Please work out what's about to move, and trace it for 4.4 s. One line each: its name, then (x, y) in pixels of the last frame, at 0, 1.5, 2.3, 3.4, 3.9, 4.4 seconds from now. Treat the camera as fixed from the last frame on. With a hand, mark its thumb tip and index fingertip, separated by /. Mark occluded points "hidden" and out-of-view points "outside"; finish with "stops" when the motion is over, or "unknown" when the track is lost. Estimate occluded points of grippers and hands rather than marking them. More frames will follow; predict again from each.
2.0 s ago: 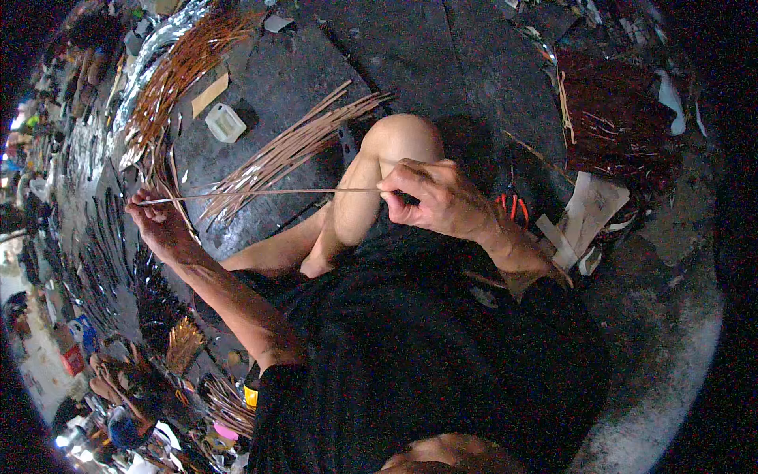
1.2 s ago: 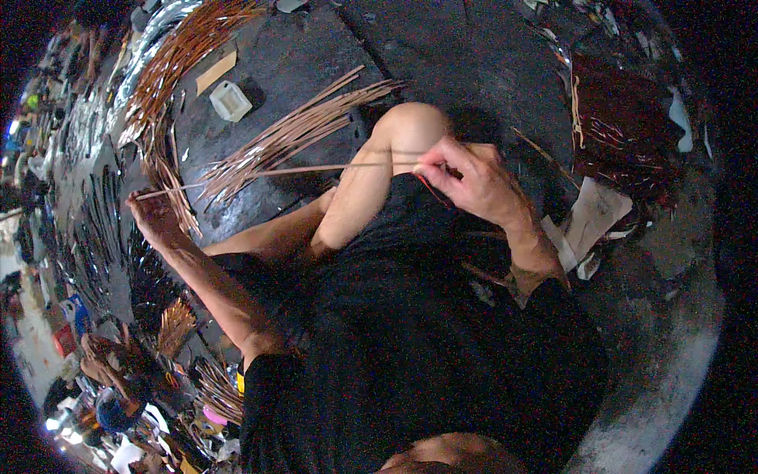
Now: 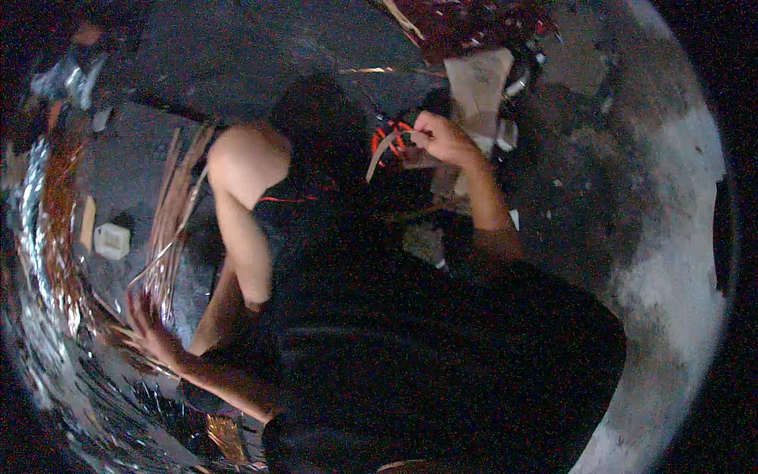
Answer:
thin tan strip: (384, 145) (217, 186) (185, 231) (184, 299) (184, 291) hidden
left hand: (149, 317)/(142, 302) (176, 224)/(179, 194) (118, 281)/(128, 255) (114, 394)/(114, 383) (123, 394)/(119, 378) (148, 351)/(139, 339)
right hand: (405, 129)/(407, 126) (226, 194)/(208, 170) (216, 226)/(210, 206) (281, 219)/(276, 210) (273, 186)/(274, 176) (395, 171)/(397, 168)

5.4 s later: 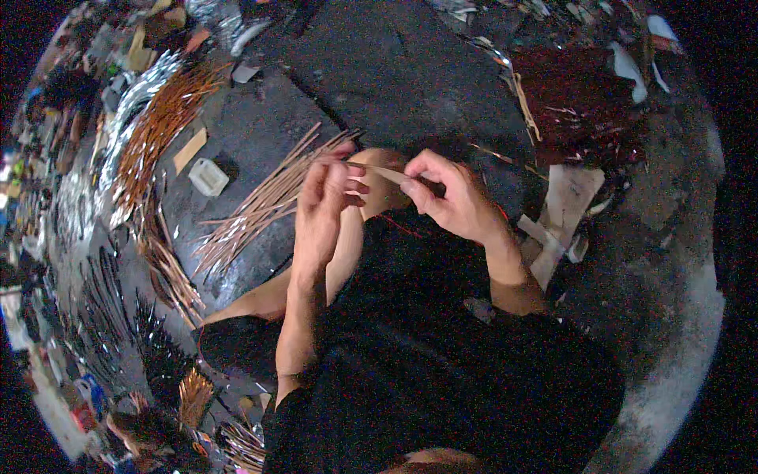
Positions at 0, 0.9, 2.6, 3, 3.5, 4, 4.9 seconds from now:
thin tan strip: (387, 174) (330, 190) (269, 256) (269, 263) (259, 226) hidden hidden
left hand: (339, 167)/(352, 156) (303, 192)/(307, 180) (143, 276)/(149, 267) (135, 296)/(140, 286) (153, 305)/(153, 297) (169, 291)/(154, 292) (217, 240)/(215, 232)
right hand: (409, 183)/(412, 176) (332, 202)/(333, 182) (381, 244)/(384, 239) (386, 242)/(387, 235) (366, 166)/(364, 160) (323, 170)/(320, 165) (274, 187)/(274, 179)

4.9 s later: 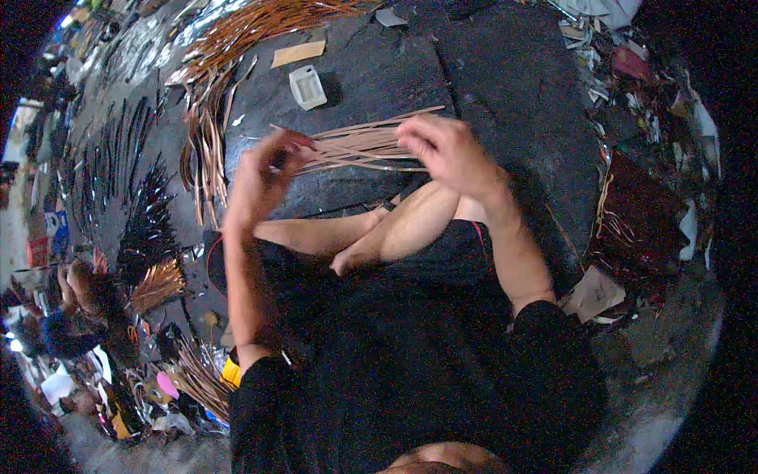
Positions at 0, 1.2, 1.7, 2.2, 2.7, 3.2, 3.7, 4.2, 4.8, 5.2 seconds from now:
bundle of tan strips: (352, 143) (354, 143) (277, 39) (218, 111) (192, 183) (211, 155) (261, 128) (162, 159) outside (172, 455)
thin tan strip: hidden hidden (333, 156) (333, 156) (307, 153) hidden hidden hidden hidden hidden
left hand: (306, 155)/(309, 146) (313, 142)/(339, 154) (289, 24)/(293, 15) (197, 84)/(199, 72) (170, 160)/(187, 165) (193, 130)/(224, 110) (305, 127)/(297, 108) (121, 134)/(141, 142) (64, 400)/(59, 380) (166, 423)/(160, 416)
right hand: (403, 141)/(404, 134) (347, 151)/(343, 140) (295, 108)/(311, 74) (326, 108)/(317, 70) (337, 144)/(339, 140) (304, 129)/(308, 128) (295, 168)/(285, 143) (310, 194)/(311, 176) (286, 161)/(284, 154) (292, 139)/(292, 136)

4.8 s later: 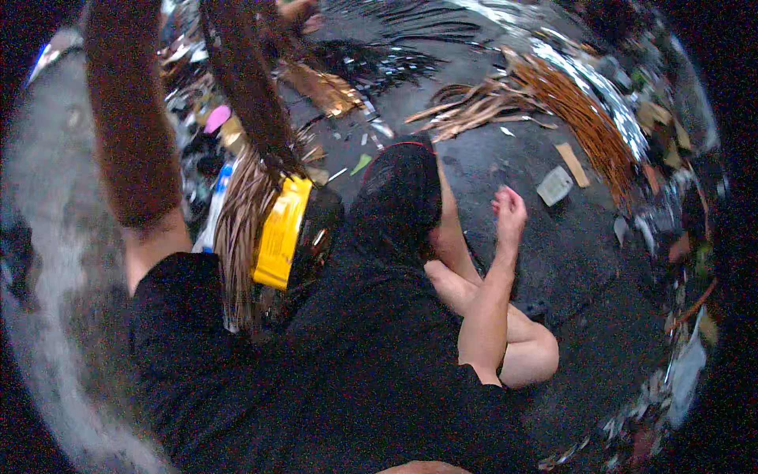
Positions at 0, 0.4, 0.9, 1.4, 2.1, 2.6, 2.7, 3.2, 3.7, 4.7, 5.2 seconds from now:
bundle of tan strips: (243, 65) (200, 128) (251, 208) (252, 183) stops
left hand: outside (229, 126)/(229, 117) (258, 174)/(233, 159) (306, 159)/(309, 137) (483, 276)/(474, 260) (486, 234)/(485, 214) (490, 219)/(482, 198) (588, 278)/(596, 256) (597, 136)/(596, 135) (540, 152)/(532, 120) (486, 82)/(483, 72)
right hand: (503, 190)/(504, 185) (520, 189)/(519, 187) (533, 195)/(534, 191) (601, 311)/(604, 301) (475, 390)/(479, 393) (503, 377)/(510, 379) (515, 376)/(523, 378) (506, 392)/(517, 400) (516, 334)/(528, 330) (472, 226)/(473, 220) (528, 318)/(530, 321)

